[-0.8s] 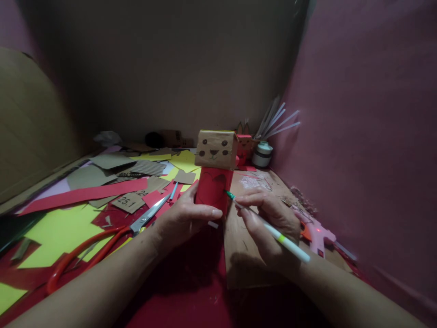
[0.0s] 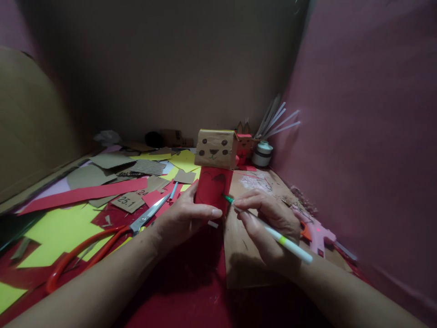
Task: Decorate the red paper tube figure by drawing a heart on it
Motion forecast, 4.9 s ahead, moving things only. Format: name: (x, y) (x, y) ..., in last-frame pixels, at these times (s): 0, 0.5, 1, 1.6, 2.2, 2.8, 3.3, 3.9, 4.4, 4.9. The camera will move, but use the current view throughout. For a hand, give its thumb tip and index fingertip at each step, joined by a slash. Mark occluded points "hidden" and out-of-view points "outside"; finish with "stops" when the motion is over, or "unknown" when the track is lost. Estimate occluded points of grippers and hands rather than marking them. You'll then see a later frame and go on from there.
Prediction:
white marker with green tip: (269, 230) (264, 225) (265, 226) (260, 233) (262, 226) (259, 225) (258, 224) (257, 224) (257, 226) (255, 228)
left hand: (227, 215)/(225, 185) (227, 216)/(226, 187) (226, 215)/(224, 187) (226, 215)/(227, 191) (225, 215)/(228, 190) (226, 215)/(227, 188) (226, 215)/(226, 187) (228, 215)/(229, 194) (228, 214)/(227, 186) (226, 215)/(226, 187)
right hand: (243, 213)/(235, 214) (241, 209)/(235, 201) (239, 210)/(234, 204) (237, 218)/(226, 216) (239, 210)/(233, 201) (239, 211)/(232, 201) (238, 216)/(229, 204) (237, 216)/(227, 206) (238, 216)/(226, 207) (236, 217)/(224, 209)

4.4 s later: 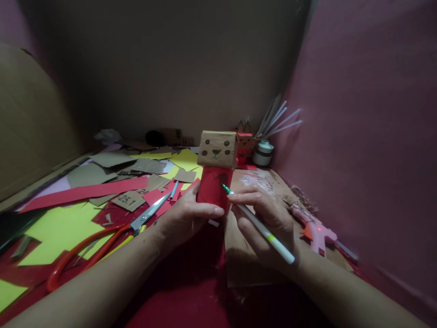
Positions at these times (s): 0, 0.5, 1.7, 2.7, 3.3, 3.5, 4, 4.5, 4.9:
white marker with green tip: (259, 224) (257, 226) (264, 222) (264, 225) (266, 226) (265, 223) (266, 222) (269, 221) (269, 224)
left hand: (229, 213)/(228, 185) (227, 214)/(227, 186) (229, 214)/(235, 198) (229, 212)/(230, 195) (229, 212)/(231, 189) (230, 213)/(235, 190) (229, 213)/(233, 185) (230, 213)/(229, 199) (228, 213)/(229, 191)
right hand: (239, 214)/(228, 205) (238, 215)/(225, 207) (241, 207)/(236, 199) (239, 209)/(233, 205) (241, 210)/(234, 208) (242, 207)/(237, 198) (243, 206)/(236, 201) (242, 206)/(237, 202) (242, 208)/(236, 209)

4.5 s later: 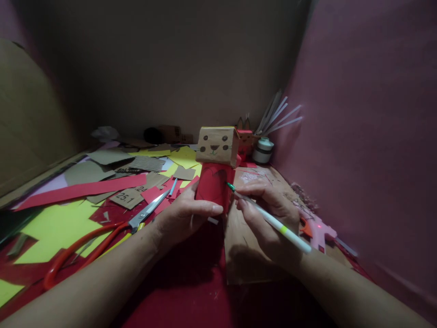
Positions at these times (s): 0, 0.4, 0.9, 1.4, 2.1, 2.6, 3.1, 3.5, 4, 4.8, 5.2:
red paper tube figure with cardboard head: (215, 169) (214, 169) (214, 169) (215, 169) (215, 169) (216, 170) (213, 168) (212, 166) (198, 158) (193, 161) (203, 148)
white marker with green tip: (268, 218) (269, 221) (270, 221) (270, 218) (269, 218) (270, 218) (276, 193) (274, 185) (271, 180) (271, 185) (271, 174)
left hand: (229, 210)/(228, 196) (227, 210)/(228, 188) (227, 210)/(228, 186) (227, 210)/(229, 187) (227, 211)/(230, 185) (228, 211)/(236, 187) (221, 206)/(232, 198) (222, 205)/(230, 192) (223, 182)/(229, 188) (217, 185)/(210, 178) (225, 173)/(217, 174)
right hand: (241, 203)/(237, 199) (241, 205)/(235, 206) (241, 207)/(235, 207) (242, 204)/(235, 203) (241, 203)/(236, 204) (241, 202)/(237, 200) (246, 187)/(249, 187) (253, 182)/(253, 182) (253, 178)/(252, 180) (249, 181)/(244, 187) (246, 174)/(245, 177)

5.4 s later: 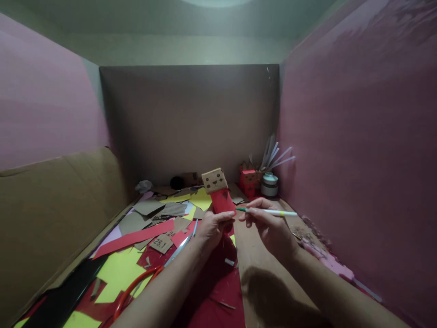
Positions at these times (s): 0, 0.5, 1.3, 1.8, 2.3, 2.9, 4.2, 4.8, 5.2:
red paper tube figure with cardboard head: (219, 195) (232, 200) (232, 202) (233, 199) (234, 201) (234, 201) stops
white marker with green tip: (267, 211) (256, 246) (269, 227) (268, 227) (265, 228) stops
left hand: (237, 213)/(232, 211) (246, 226)/(238, 216) (247, 228)/(242, 214) (248, 225)/(241, 213) (248, 228)/(241, 213) (248, 228)/(240, 214) (249, 228)/(242, 214) (248, 227)/(241, 210) (247, 223)/(243, 216)
right hand: (249, 209)/(249, 210) (240, 235)/(232, 234) (249, 220)/(250, 221) stops

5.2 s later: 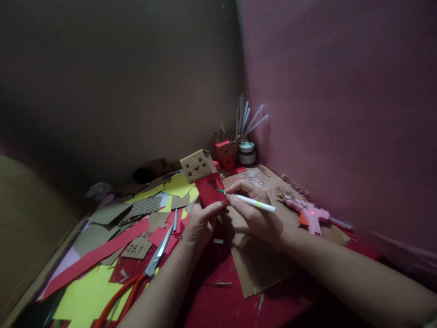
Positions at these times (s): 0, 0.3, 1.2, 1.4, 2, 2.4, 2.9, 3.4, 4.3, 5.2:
left hand: (227, 201)/(222, 194) (224, 200)/(220, 197) (229, 203)/(219, 186) (228, 204)/(220, 187) (228, 204)/(220, 193) (229, 204)/(220, 190) (229, 205)/(220, 187) (227, 205)/(218, 190) (227, 205)/(217, 186) (229, 205)/(219, 190)

